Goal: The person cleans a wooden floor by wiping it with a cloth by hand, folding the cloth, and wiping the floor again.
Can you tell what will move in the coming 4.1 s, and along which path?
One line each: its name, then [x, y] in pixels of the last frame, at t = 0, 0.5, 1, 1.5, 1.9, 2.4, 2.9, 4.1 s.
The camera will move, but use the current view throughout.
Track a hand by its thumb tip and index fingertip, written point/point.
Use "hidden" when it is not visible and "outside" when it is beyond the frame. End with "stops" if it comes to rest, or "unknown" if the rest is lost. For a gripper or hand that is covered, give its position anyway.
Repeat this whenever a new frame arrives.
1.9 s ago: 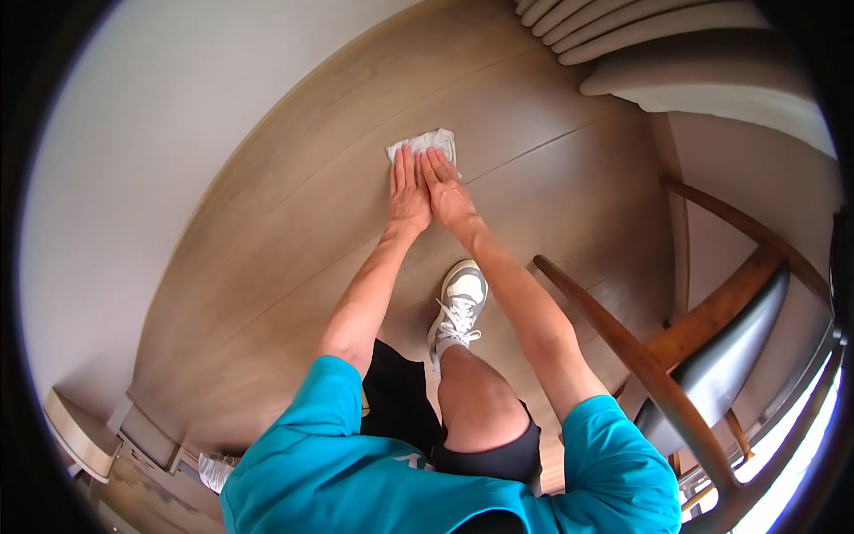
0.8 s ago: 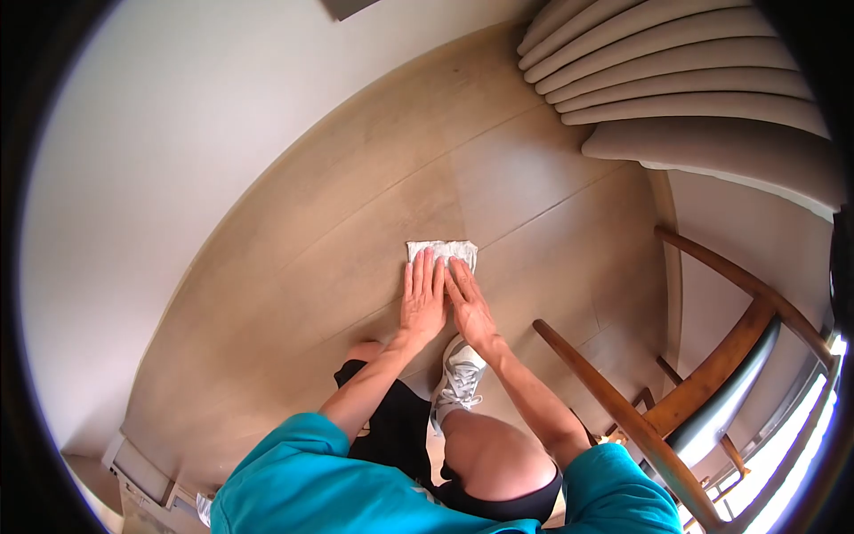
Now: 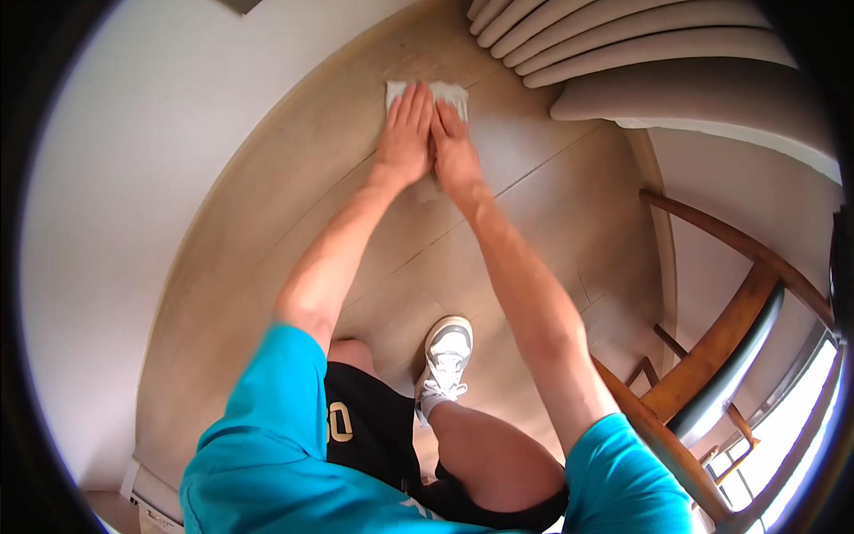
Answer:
white cleaning cloth: [427, 103] [447, 242] [447, 82] [365, 219] [362, 212] [326, 120] [364, 261] [367, 287]
left hand: [432, 122]/[425, 81] [446, 273]/[448, 238] [452, 112]/[447, 71] [386, 243]/[360, 208] [379, 238]/[356, 208] [346, 140]/[314, 114] [381, 281]/[356, 255] [385, 303]/[360, 280]

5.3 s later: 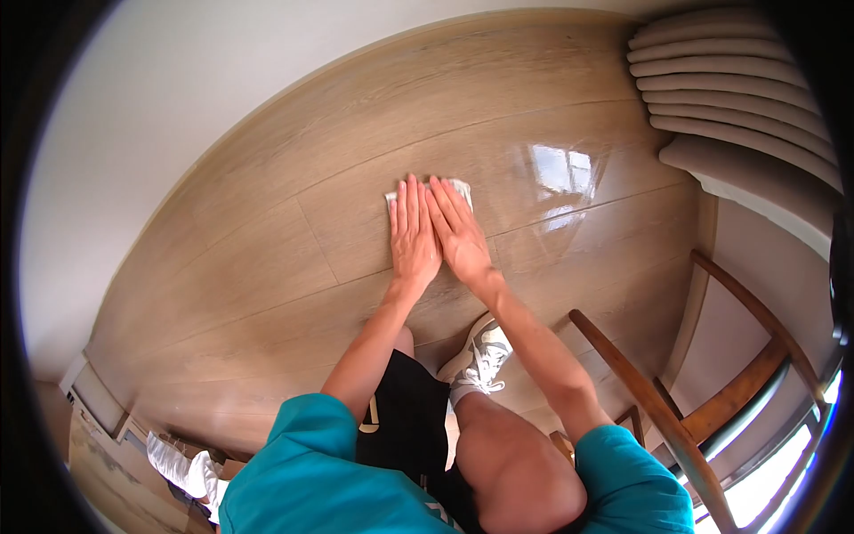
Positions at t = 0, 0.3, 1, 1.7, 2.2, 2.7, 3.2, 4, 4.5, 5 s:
white cleaning cloth: [428, 202] [458, 86] [489, 203] [501, 152] [471, 197] [457, 120] [459, 144] [432, 143] [400, 177] [346, 106]
left hand: [436, 220]/[424, 183] [460, 102]/[453, 65] [487, 227]/[486, 188] [491, 175]/[496, 139] [465, 217]/[463, 180] [453, 143]/[449, 105] [454, 167]/[450, 128] [431, 168]/[422, 129] [404, 201]/[388, 164] [350, 127]/[333, 92]
right hand: [437, 223]/[430, 193] [464, 100]/[461, 73] [493, 228]/[494, 195] [503, 181]/[505, 146] [476, 222]/[475, 186] [462, 148]/[460, 112] [464, 170]/[463, 134] [442, 172]/[432, 135] [416, 210]/[402, 178] [373, 134]/[343, 102]

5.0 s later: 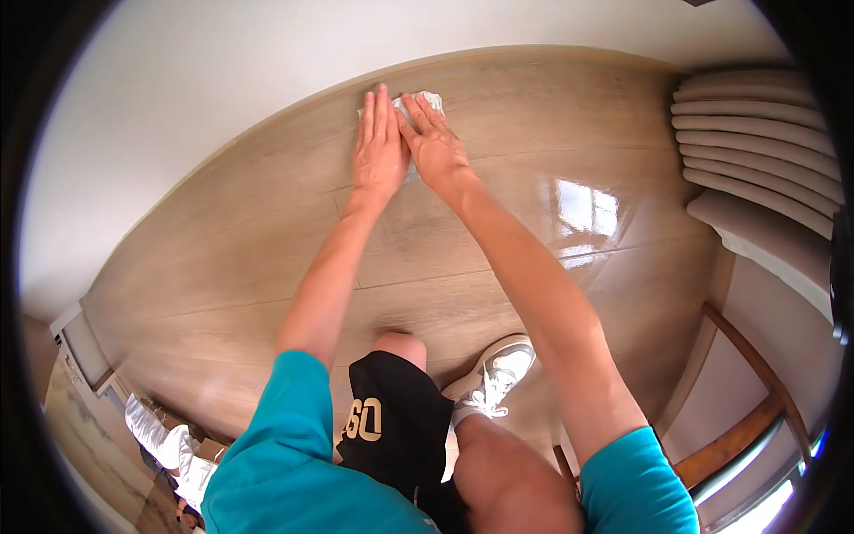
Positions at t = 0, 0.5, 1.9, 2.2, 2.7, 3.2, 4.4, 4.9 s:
white cleaning cloth: [400, 113] [393, 102] [372, 131] [414, 213] [444, 119] [464, 166] [473, 122] [478, 151]
left hand: [401, 135]/[391, 97] [409, 128]/[383, 94] [375, 162]/[360, 128] [417, 240]/[400, 205] [457, 152]/[433, 114] [475, 197]/[456, 158] [477, 154]/[462, 109] [482, 185]/[468, 141]
right hand: [423, 146]/[398, 109] [415, 122]/[386, 95] [391, 161]/[367, 130] [429, 247]/[413, 217] [465, 156]/[443, 121] [477, 195]/[465, 166] [481, 156]/[469, 121] [488, 194]/[479, 156]

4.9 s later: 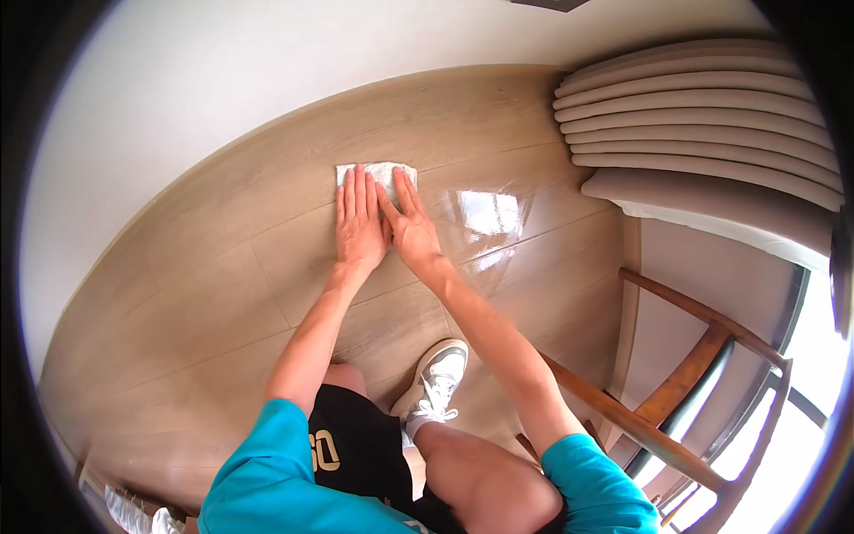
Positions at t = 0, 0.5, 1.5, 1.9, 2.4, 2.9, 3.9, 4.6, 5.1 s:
white cleaning cloth: [376, 182] [368, 244] [379, 186] [385, 213] [436, 183] [499, 219] [511, 253] [567, 203] [482, 289]
left hand: [384, 211]/[366, 175] [377, 272]/[357, 235] [382, 213]/[370, 176] [386, 245]/[375, 208] [437, 215]/[430, 177] [487, 246]/[496, 215] [500, 263]/[516, 237] [547, 217]/[567, 195] [469, 309]/[483, 278]
right hand: [390, 218]/[377, 186] [384, 274]/[368, 246] [388, 219]/[380, 186] [395, 250]/[387, 217] [444, 219]/[441, 187] [493, 254]/[501, 226] [502, 278]/[517, 251] [556, 226]/[566, 207] [471, 318]/[485, 292]

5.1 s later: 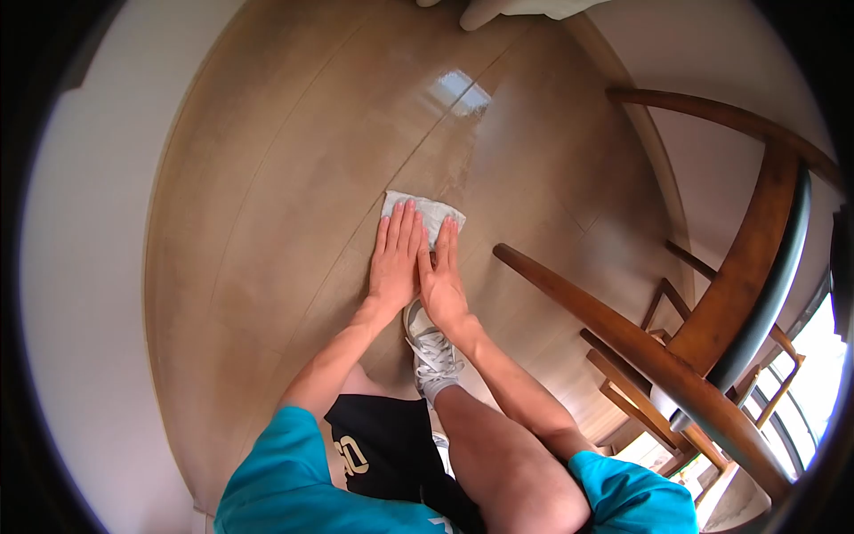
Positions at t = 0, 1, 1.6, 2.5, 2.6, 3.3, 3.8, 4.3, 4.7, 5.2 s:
white cleaning cloth: [423, 219] [448, 225] [510, 107] [379, 50] [372, 68] [307, 281] [214, 278] [187, 274] [289, 314] [186, 281]
left hand: [423, 248]/[414, 207] [439, 265]/[444, 220] [485, 131]/[502, 95] [369, 77]/[366, 40] [367, 91]/[360, 54] [334, 311]/[299, 295] [241, 290]/[207, 285] [205, 282]/[177, 281] [310, 328]/[279, 320] [208, 288]/[178, 284]
right hand: [429, 258]/[424, 223] [450, 274]/[447, 234] [497, 129]/[518, 107] [388, 88]/[378, 52] [384, 100]/[373, 64] [340, 309]/[312, 295] [253, 291]/[227, 284] [216, 278]/[197, 274] [327, 329]/[301, 321] [217, 293]/[195, 284]

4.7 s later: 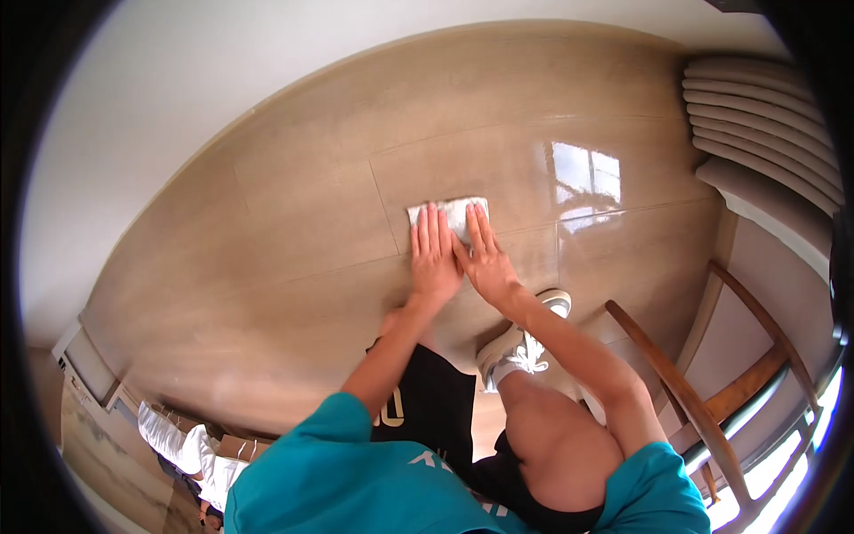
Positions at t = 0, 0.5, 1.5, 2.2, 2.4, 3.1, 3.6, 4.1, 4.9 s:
white cleaning cloth: [448, 220] [388, 99] [470, 139] [510, 203] [528, 152] [490, 179] [489, 175] [480, 210] [405, 226]
left hand: [457, 247]/[437, 217] [400, 127]/[376, 92] [494, 166]/[460, 128] [515, 228]/[504, 191] [532, 179]/[525, 138] [495, 209]/[481, 170] [495, 209]/[479, 171] [504, 220]/[488, 183] [420, 240]/[401, 208]
right hand: [471, 260]/[454, 236] [407, 140]/[391, 110] [490, 178]/[475, 150] [516, 246]/[514, 213] [530, 195]/[527, 160] [503, 221]/[493, 187] [500, 226]/[492, 193] [503, 218]/[498, 190] [420, 239]/[404, 210]

